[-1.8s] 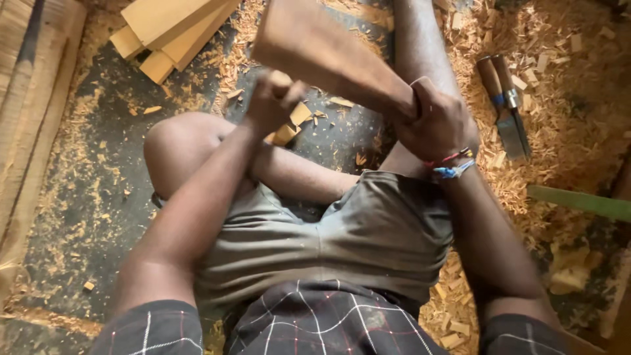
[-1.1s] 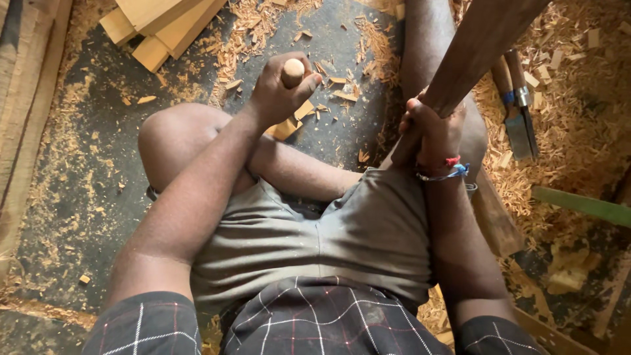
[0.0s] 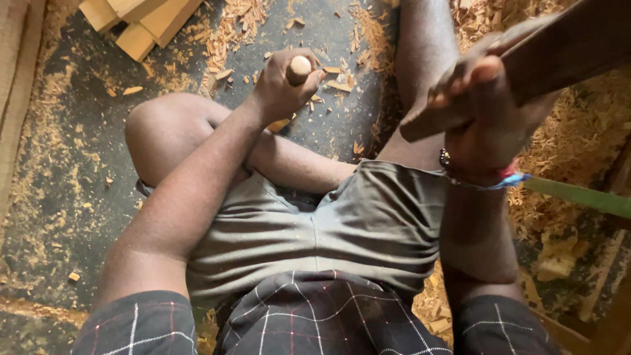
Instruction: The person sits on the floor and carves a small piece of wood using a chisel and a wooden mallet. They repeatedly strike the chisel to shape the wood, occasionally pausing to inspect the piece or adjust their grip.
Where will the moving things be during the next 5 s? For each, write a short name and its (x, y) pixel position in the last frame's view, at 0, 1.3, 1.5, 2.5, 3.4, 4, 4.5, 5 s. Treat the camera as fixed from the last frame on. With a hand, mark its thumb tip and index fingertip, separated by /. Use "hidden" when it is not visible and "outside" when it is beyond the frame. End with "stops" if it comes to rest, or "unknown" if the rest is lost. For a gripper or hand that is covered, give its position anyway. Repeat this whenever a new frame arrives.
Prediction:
dark wooden mallet: (547, 61) (530, 22) (519, 20) (478, 16) (458, 12) (440, 11) (431, 20) (426, 17)
wide chisel with wooden handle: (299, 71) (299, 83) (301, 85) (297, 85) (256, 57) (270, 66) (270, 65) (279, 69)
left hand: (320, 75)/(311, 80) (321, 86)/(311, 86) (321, 90)/(311, 89) (314, 91)/(306, 89) (283, 59)/(271, 65) (294, 71)/(280, 72) (293, 70)/(280, 71) (301, 71)/(290, 75)
right hand: (477, 81)/(487, 68) (460, 51)/(480, 44) (495, 32)/(517, 24) (422, 63)/(435, 69) (398, 86)/(409, 85) (389, 88)/(398, 85) (384, 90)/(393, 89) (385, 90)/(394, 83)

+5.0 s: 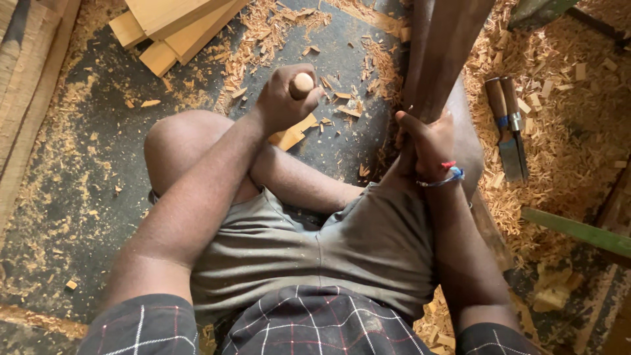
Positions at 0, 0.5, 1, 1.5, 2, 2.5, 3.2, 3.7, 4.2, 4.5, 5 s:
dark wooden mallet: (444, 51) (520, 40) outside (452, 34) (331, 37) (498, 50) (470, 66) (448, 63) (470, 65) (356, 61) (481, 97)
wide chisel with wooden handle: (301, 87) (299, 89) (292, 89) (284, 88) (280, 87) (279, 86) (271, 64) (286, 78) (297, 86) (301, 87) (303, 89)
left hand: (321, 90)/(310, 93) (320, 92)/(308, 94) (314, 93)/(304, 94) (308, 97)/(297, 99) (304, 91)/(296, 89) (303, 91)/(290, 93) (299, 68)/(287, 74) (312, 82)/(298, 86) (317, 90)/(305, 94) stops
right hand: (400, 114)/(409, 109) (450, 75)/(462, 75) (538, 21)/(546, 30) (437, 74)/(449, 68) (388, 106)/(398, 90) (422, 71)/(433, 66) (427, 93)/(438, 89) (408, 94)/(428, 73) (405, 104)/(422, 114) (391, 120)/(408, 113) (412, 105)/(435, 101)

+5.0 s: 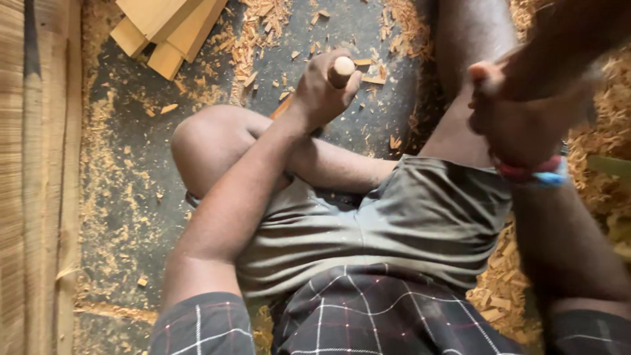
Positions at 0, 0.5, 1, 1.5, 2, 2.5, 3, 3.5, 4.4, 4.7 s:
dark wooden mallet: (572, 49) outside (584, 14) outside (414, 8) (419, 10) (400, 11) (419, 15) outside outside
wide chisel with wooden handle: (340, 73) (336, 84) (331, 85) (372, 24) (364, 30) (365, 32) (373, 43) (378, 41) (301, 63) (306, 69)
left hand: (358, 74)/(347, 75) (359, 83)/(347, 83) (359, 78)/(344, 81) (397, 37)/(378, 23) (390, 41)/(375, 20) (390, 48)/(374, 26) (393, 56)/(378, 38) (397, 54)/(383, 36) (330, 64)/(316, 68) (334, 71)/(321, 74)
right hand: (476, 73)/(507, 64) (591, 48)/(569, 66) (475, 63)/(483, 74) (532, 30)/(546, 25) (440, 93)/(465, 70) (440, 103)/(453, 74) (436, 85)/(453, 56) (440, 73)/(459, 41) (452, 54)/(479, 32) (498, 50)/(521, 37)

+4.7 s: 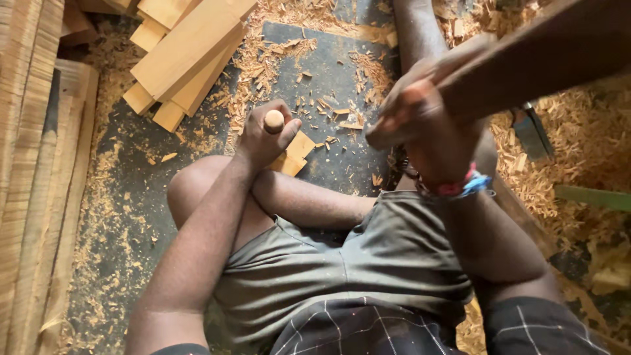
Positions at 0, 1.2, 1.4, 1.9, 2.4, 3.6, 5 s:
dark wooden mallet: (523, 67) (396, 77) (403, 77) (454, 78) (325, 109) (390, 101) (468, 93)
wide chisel with wooden handle: (273, 123) (283, 119) (287, 120) (300, 121) (297, 134) (296, 129) (281, 129)
left hand: (298, 123)/(287, 126) (311, 120)/(297, 127) (312, 119)/(299, 127) (320, 120)/(310, 112) (319, 132)/(313, 122) (314, 125)/(306, 127) (304, 119)/(292, 127)
right hand: (398, 99)/(414, 89) (376, 128)/(396, 113) (375, 129)/(399, 108) (384, 129)/(401, 127) (381, 140)/(396, 127) (394, 140)/(417, 122) (406, 111)/(418, 114)

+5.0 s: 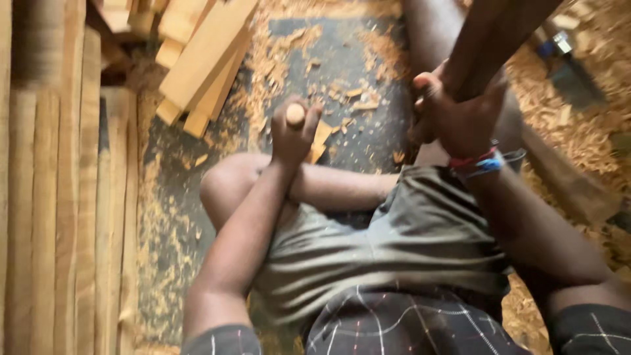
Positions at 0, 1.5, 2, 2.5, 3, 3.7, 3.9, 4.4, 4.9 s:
dark wooden mallet: (488, 44) (359, 39) stops
wide chisel with wooden handle: (295, 116) (383, 48) (371, 56) (360, 101) (347, 142) (349, 148) (352, 150) (357, 148) (351, 148)
small light wood piece with tenon: (317, 146) (317, 146) (304, 140) (307, 116) (308, 131) (299, 129) (301, 133) (301, 134) (309, 128)
left hand: (316, 103)/(305, 113) (330, 118)/(316, 95) (311, 169)/(288, 139) (310, 155)/(285, 129) (303, 171)/(287, 142) (290, 168)/(278, 140) (291, 169)/(278, 141) (291, 162)/(275, 135) (309, 158)/(285, 116)
right hand: (420, 78)/(436, 78) (376, 58)/(371, 60) (364, 69)/(367, 75) (356, 120)/(359, 101) (360, 157)/(351, 135) (361, 160)/(349, 140) (365, 162)/(351, 143) (365, 158)/(353, 140) (360, 158)/(349, 140)

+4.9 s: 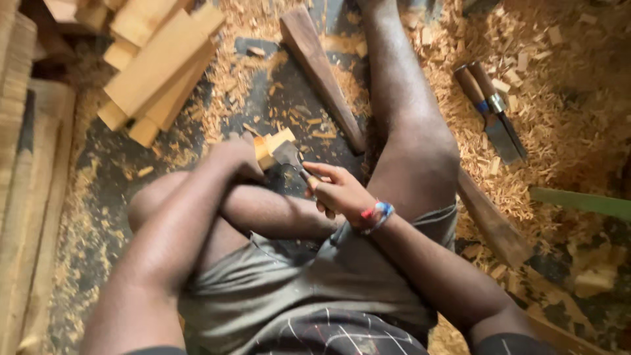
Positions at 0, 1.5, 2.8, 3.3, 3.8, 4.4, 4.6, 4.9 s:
wide chisel with wooden handle: (304, 174) (303, 176) (308, 174) (301, 152) (292, 154) (307, 144) (315, 143) (315, 143)
small light wood piece with tenon: (265, 151) (275, 157) (270, 150) (275, 145) (270, 148) (274, 149) (278, 160) (281, 162)
left hand: (263, 180)/(243, 138) (267, 183)/(256, 142) (265, 176)/(252, 129) (270, 174)/(257, 134) (266, 177)/(256, 135) (270, 181)/(255, 137) (267, 188)/(255, 149) (269, 188)/(258, 152)
right hand: (311, 184)/(303, 166) (313, 190)/(303, 170) (316, 186)/(305, 164) (304, 170)/(295, 150) (298, 164)/(290, 148) (310, 154)/(305, 138) stops

